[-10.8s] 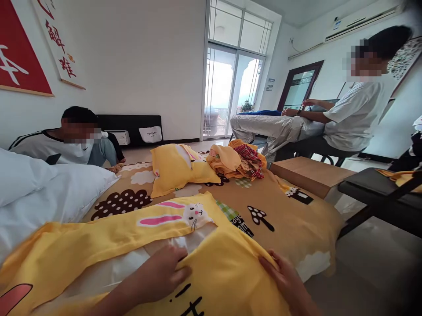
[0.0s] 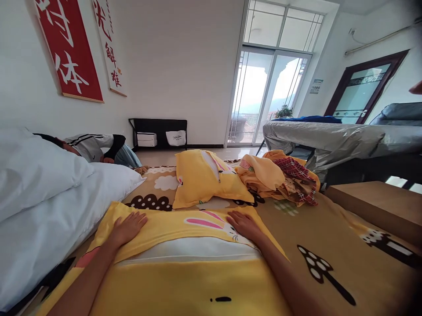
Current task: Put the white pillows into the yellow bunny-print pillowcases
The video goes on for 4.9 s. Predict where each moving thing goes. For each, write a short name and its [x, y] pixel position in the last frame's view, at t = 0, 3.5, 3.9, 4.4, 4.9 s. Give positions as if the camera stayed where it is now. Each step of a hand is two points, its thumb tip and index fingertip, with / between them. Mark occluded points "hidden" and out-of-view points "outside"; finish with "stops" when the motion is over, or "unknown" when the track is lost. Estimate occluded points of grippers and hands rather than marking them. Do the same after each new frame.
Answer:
pillow in yellow bunny-print pillowcase: [178, 268] [183, 305] [186, 300] [190, 293] [193, 281]
left hand: [146, 220]/[146, 216] [92, 248]/[91, 261] [95, 260]/[88, 272] [177, 235]/[174, 219] [160, 205]/[158, 207]

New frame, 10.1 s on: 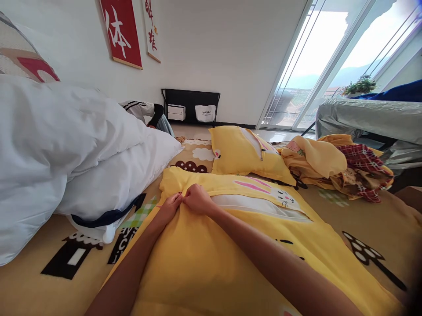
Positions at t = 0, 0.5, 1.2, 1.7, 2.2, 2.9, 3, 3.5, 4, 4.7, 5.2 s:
pillow in yellow bunny-print pillowcase: [232, 244] [232, 245] [232, 245] [241, 253] [253, 251] [256, 247] [256, 246] [254, 241] [255, 241] [253, 241] [252, 243]
left hand: [184, 194]/[184, 202] [183, 195]/[180, 203] [185, 196]/[183, 204] [184, 178]/[178, 187] [201, 190]/[201, 189] [275, 204]/[272, 207] [273, 205]/[271, 208] [269, 207]/[270, 210] [283, 201]/[274, 209] [241, 197]/[244, 202] [224, 186]/[223, 179]
right hand: [187, 199]/[186, 201] [199, 199]/[197, 197] [230, 202]/[230, 203] [253, 198]/[259, 200] [297, 203]/[302, 208] [320, 214]/[325, 218] [323, 216]/[328, 221] [329, 223]/[332, 226] [317, 214]/[312, 209] [326, 222]/[317, 221] [282, 196]/[273, 185]

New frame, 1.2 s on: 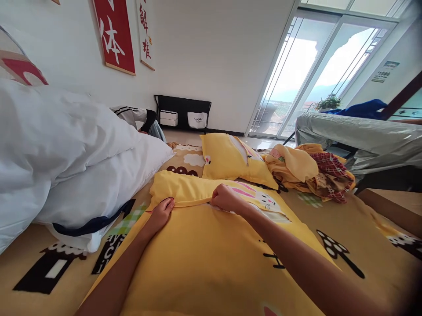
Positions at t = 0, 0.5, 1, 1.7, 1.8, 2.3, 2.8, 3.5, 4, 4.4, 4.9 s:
pillow in yellow bunny-print pillowcase: [218, 246] [225, 251] [236, 250] [240, 247] [240, 246] [239, 242] [239, 242] [238, 242] [236, 243] [226, 231] [226, 231]
left hand: [175, 201]/[173, 209] [174, 183]/[168, 192] [190, 195]/[190, 194] [257, 207]/[255, 209] [256, 208]/[254, 210] [252, 210]/[253, 212] [264, 204]/[257, 211] [227, 201]/[230, 205] [211, 191]/[211, 184] [168, 216]/[171, 203] [222, 176]/[221, 173]
right hand: [217, 206]/[217, 207] [237, 201]/[242, 203] [276, 205]/[279, 209] [295, 214]/[299, 218] [298, 216]/[302, 220] [303, 222]/[305, 225] [293, 215]/[289, 211] [301, 222]/[294, 221] [263, 199]/[256, 189] [291, 229]/[281, 215] [227, 184]/[223, 178]

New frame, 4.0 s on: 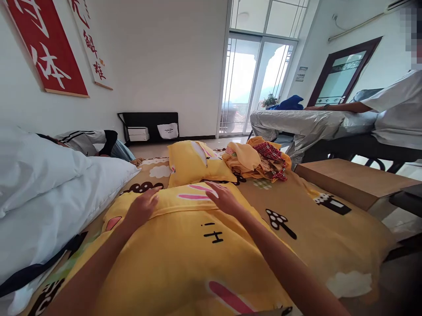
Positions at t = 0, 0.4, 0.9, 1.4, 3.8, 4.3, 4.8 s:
pillow in yellow bunny-print pillowcase: [178, 246] [180, 236] [180, 236] [180, 236] [172, 194] [164, 211] [180, 232]
left hand: [159, 201]/[162, 194] [124, 239]/[129, 224] [173, 184]/[175, 180] [119, 210]/[122, 207] unknown
right hand: [208, 196]/[204, 188] [239, 215]/[234, 206] [181, 190]/[180, 184] [230, 190]/[231, 188] [299, 183]/[287, 173] [276, 122]/[276, 125] [189, 200]/[188, 197]

